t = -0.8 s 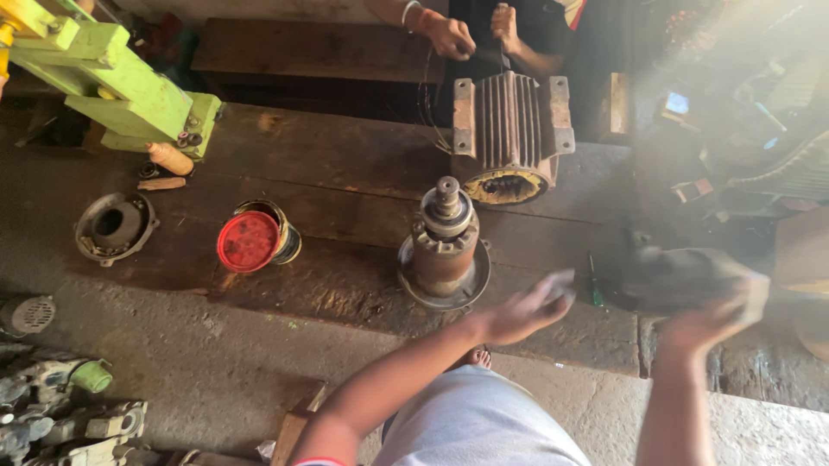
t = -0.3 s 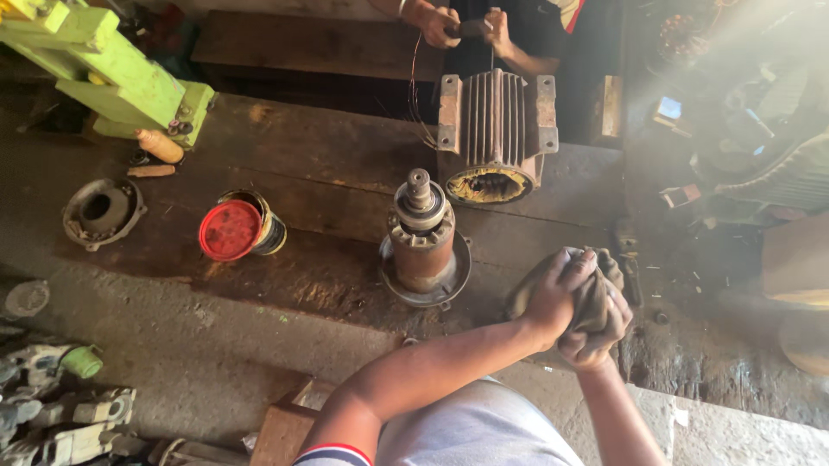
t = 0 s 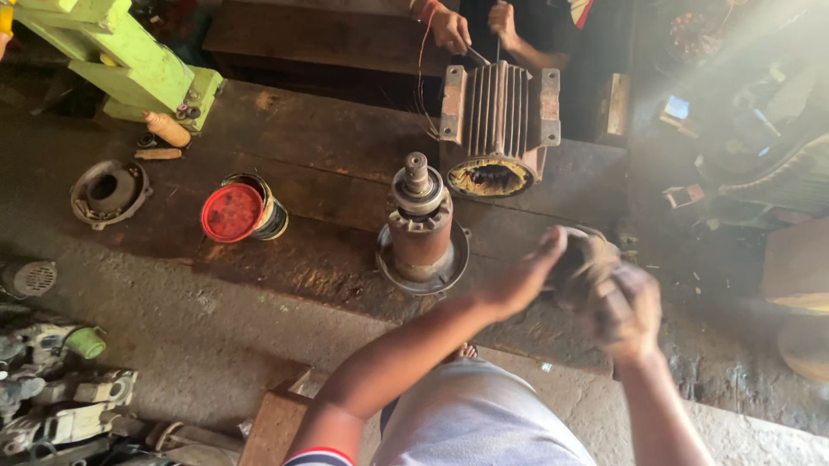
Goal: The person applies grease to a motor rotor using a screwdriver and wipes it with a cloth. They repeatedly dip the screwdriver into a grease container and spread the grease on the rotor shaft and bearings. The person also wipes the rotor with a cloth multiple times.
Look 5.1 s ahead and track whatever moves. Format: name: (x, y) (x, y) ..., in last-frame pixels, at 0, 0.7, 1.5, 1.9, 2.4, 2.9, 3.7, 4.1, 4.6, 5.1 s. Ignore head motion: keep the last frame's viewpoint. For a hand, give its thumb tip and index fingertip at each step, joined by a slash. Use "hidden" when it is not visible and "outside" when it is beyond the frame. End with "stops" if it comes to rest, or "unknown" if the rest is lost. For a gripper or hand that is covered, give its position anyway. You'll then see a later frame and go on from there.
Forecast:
dark greasy cloth: (583, 272) (723, 246) hidden hidden hidden hidden hidden hidden hidden hidden
green-handled screwdriver: (567, 269) (567, 269) (589, 275) (589, 264) (588, 263) (521, 238) stops
flat dark metal bar: hidden hidden hidden hidden hidden (363, 272) (370, 274) (464, 203) (442, 184) (442, 184)
left hand: (558, 231)/(579, 233) (354, 291)/(360, 282) (394, 288)/(384, 270) (400, 279)/(392, 258) (386, 274)/(376, 259) (357, 295)/(346, 277) (359, 276)/(359, 265) (419, 207)/(369, 133) (438, 193)/(412, 146) (437, 192)/(408, 146)
right hand: (582, 293)/(601, 282) (655, 252)/(687, 230) (580, 301)/(590, 270) (592, 288)/(595, 266) (584, 288)/(592, 267) (480, 267)/(475, 249) (404, 296)/(403, 249) (464, 227)/(463, 186) (444, 192)/(424, 157) (439, 207)/(431, 168)

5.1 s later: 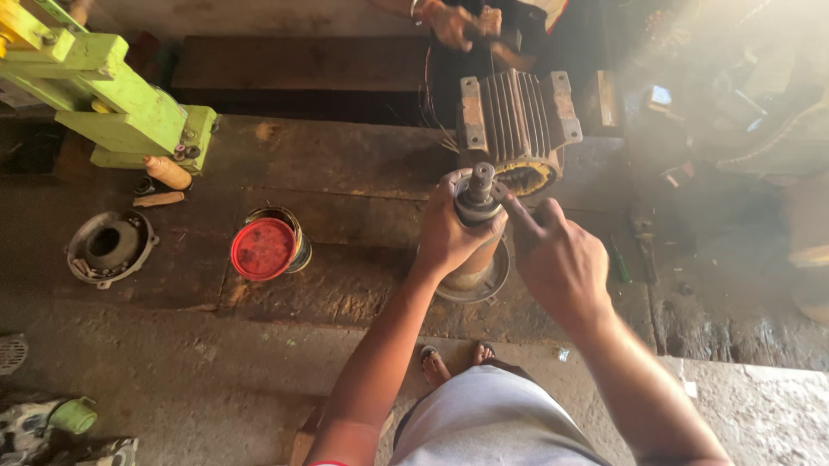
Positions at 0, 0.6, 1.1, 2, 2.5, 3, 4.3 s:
flat dark metal bar: (519, 212) (543, 225) (532, 228) (552, 271) (532, 265) (515, 266) (505, 258)
left hand: (505, 219)/(471, 176) (507, 221)/(475, 178) (508, 220)/(476, 173) (419, 199)/(413, 169) (431, 281)/(419, 278) (418, 239)/(405, 232) (422, 243)/(413, 228)
right hand: (518, 235)/(506, 197) (541, 225)/(521, 200) (543, 241)/(511, 202) (553, 281)/(553, 266) (533, 289)/(537, 256) (526, 281)/(508, 253) (516, 273)/(499, 252)

